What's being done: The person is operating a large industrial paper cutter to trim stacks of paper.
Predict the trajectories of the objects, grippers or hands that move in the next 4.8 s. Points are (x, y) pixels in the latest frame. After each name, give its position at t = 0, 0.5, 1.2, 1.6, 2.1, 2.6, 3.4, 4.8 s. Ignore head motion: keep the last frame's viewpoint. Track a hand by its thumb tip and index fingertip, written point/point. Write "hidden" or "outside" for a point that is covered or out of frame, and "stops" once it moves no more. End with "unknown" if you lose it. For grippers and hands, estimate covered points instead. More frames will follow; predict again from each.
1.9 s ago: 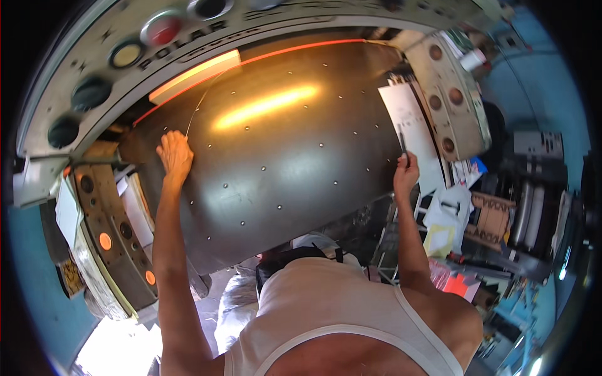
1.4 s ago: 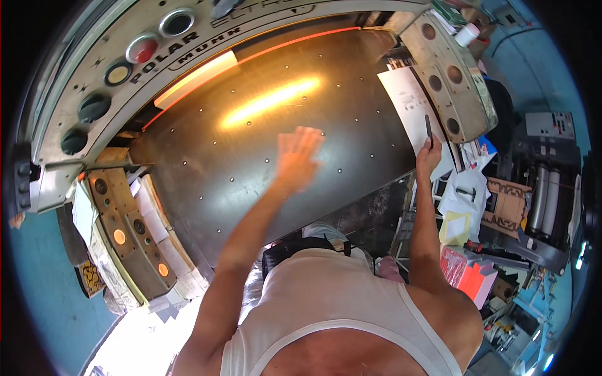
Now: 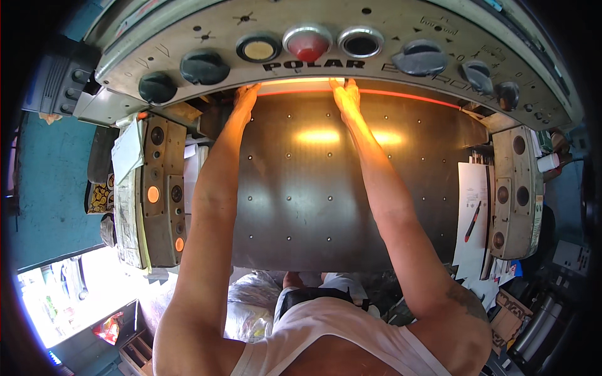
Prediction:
pale pink paper stack: (295, 86) (302, 85) (302, 85) (302, 85) (302, 85) (296, 88) (310, 189) (197, 321)
left hand: (261, 83)/(251, 79) (278, 192)/(267, 174) (282, 192)/(272, 177) (285, 194)/(274, 178) (282, 169)/(266, 154) (256, 82)/(253, 85) (282, 209)/(268, 209) (211, 348)/(214, 336)
right hand: (329, 78)/(350, 76) (380, 201)/(395, 186) (384, 219)/(398, 205) (384, 223)/(398, 209) (384, 217)/(397, 201) (335, 73)/(343, 75) (358, 211)/(368, 204) (219, 315)/(217, 302)

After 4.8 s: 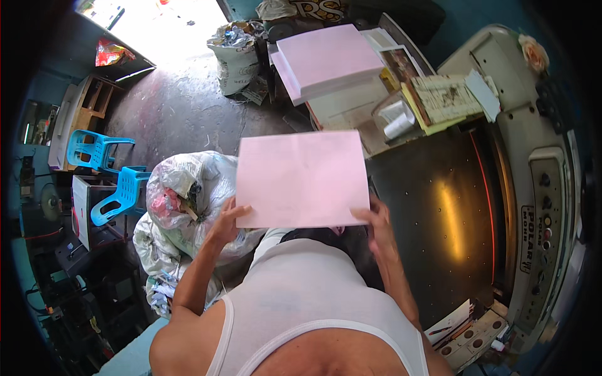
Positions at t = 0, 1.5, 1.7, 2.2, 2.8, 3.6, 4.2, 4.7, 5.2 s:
pale pink paper stack: (301, 180) (322, 50) stops
pink paper stack: hidden outside outside outside outside outside (398, 309) (420, 237) (467, 199)
left hand: (251, 209)/(260, 200) (274, 128)/(274, 128) (310, 179)/(311, 174) (356, 262)/(362, 260) (310, 374)/(313, 368) outside/(330, 372) (398, 298)/(401, 287) (433, 218)/(436, 211) (436, 178)/(423, 164)
right hand: (356, 211)/(353, 196) (334, 201)/(344, 198) (356, 321)/(352, 317) outside outside outside (385, 330)/(391, 323) (409, 261)/(409, 256) (452, 209)/(447, 207)

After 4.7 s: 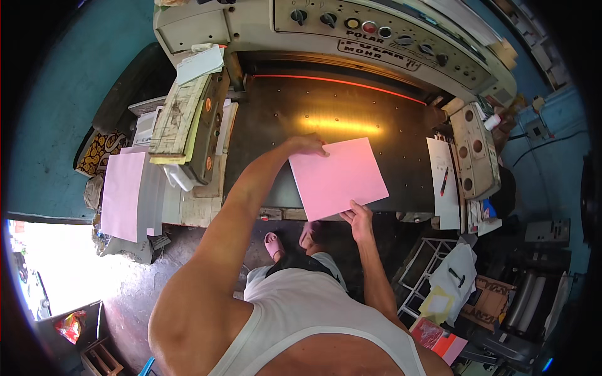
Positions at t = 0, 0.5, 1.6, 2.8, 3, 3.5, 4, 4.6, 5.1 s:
pink paper stack: (339, 178) (331, 111) (312, 77) (314, 78) (323, 82) stops
left hand: (326, 157)/(326, 149) (291, 137)/(276, 141) (291, 70)/(283, 74) (287, 75)/(277, 74) (299, 83)/(288, 78) (332, 84)/(323, 83) (335, 80)/(324, 84) (335, 79)/(324, 83) (331, 83)/(324, 82)
right hand: (352, 201)/(351, 198) (330, 133)/(328, 136) (334, 74)/(338, 77) (342, 85)/(346, 83) (350, 90)/(354, 86) (368, 168)/(371, 158) (371, 177)/(382, 167) stops

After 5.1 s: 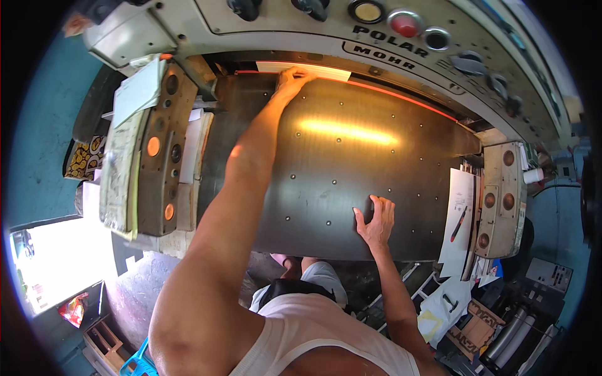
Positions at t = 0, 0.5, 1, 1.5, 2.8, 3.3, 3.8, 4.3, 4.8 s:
bunch of white paper strips: hidden hidden hidden hidden (300, 82) (300, 82) (292, 82) (294, 85) (276, 155)
left hand: (316, 76)/(308, 74) (251, 260)/(262, 236) (239, 251)/(252, 226) (241, 255)/(256, 230) (255, 253)/(263, 224) stops
right hand: (357, 209)/(373, 196) (395, 260)/(406, 235) (422, 261)/(427, 240) (424, 265)/(428, 244) (423, 260)/(435, 226) (332, 113)/(337, 86) (321, 92)/(322, 75) (309, 95)/(317, 83) (299, 153)/(304, 139)

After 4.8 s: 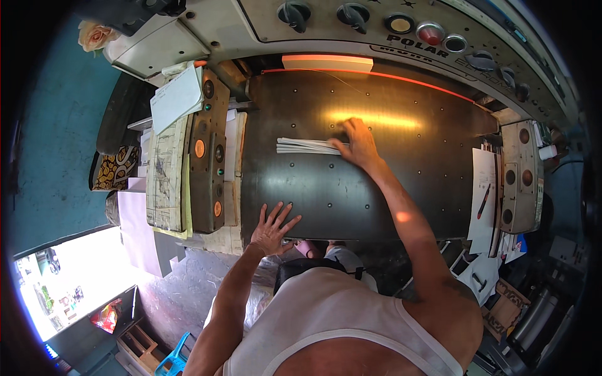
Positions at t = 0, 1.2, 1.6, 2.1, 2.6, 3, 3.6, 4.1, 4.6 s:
bunch of white paper strips: (316, 147) (317, 148) (317, 148) (317, 148) (317, 148) (328, 174) (321, 231) (359, 312) hidden
thin curled paper sliver: (337, 78) (304, 106) (305, 120) (305, 120) (319, 122) hidden hidden hidden hidden
left hand: (295, 244)/(300, 216) (296, 246)/(303, 218) (293, 246)/(300, 217) (295, 246)/(302, 218) (298, 246)/(305, 218) (295, 244)/(303, 216) (293, 233)/(300, 207) (288, 221)/(289, 187) (312, 244)/(326, 218)
right hand: (335, 143)/(339, 130) (315, 120)/(314, 118) (316, 100)/(322, 97) (293, 72)/(299, 67) (341, 102)/(342, 99) (323, 192)/(333, 168) (324, 238)/(327, 233) (346, 304)/(345, 302) (283, 375)/(281, 373)

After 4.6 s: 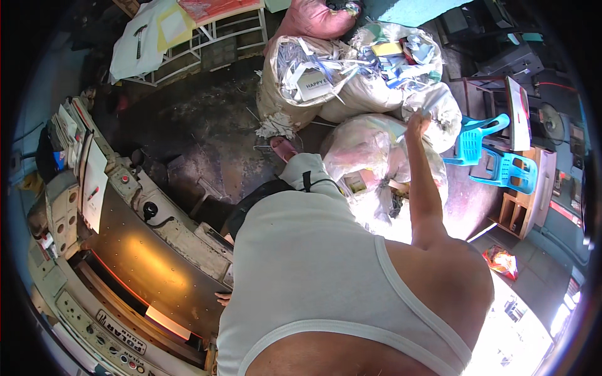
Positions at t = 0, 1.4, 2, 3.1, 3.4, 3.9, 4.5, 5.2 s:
pink paper stack: (167, 322) (167, 322) (167, 322) (167, 322) (167, 322) (176, 322) (172, 320) (173, 305)
left hand: (224, 276)/(203, 285) (261, 154)/(256, 140) (242, 221)/(231, 214) (193, 286)/(190, 289) (195, 306)/(194, 311) (194, 335)/(205, 338) (192, 334)/(198, 331) (207, 312)/(213, 310)
right hand: (418, 108)/(418, 110) (296, 63)/(304, 56) (258, 85)/(254, 81) (142, 234)/(131, 240) (144, 230)/(131, 237) (140, 241)/(129, 247) (156, 315)/(149, 307) (164, 286)/(158, 277)

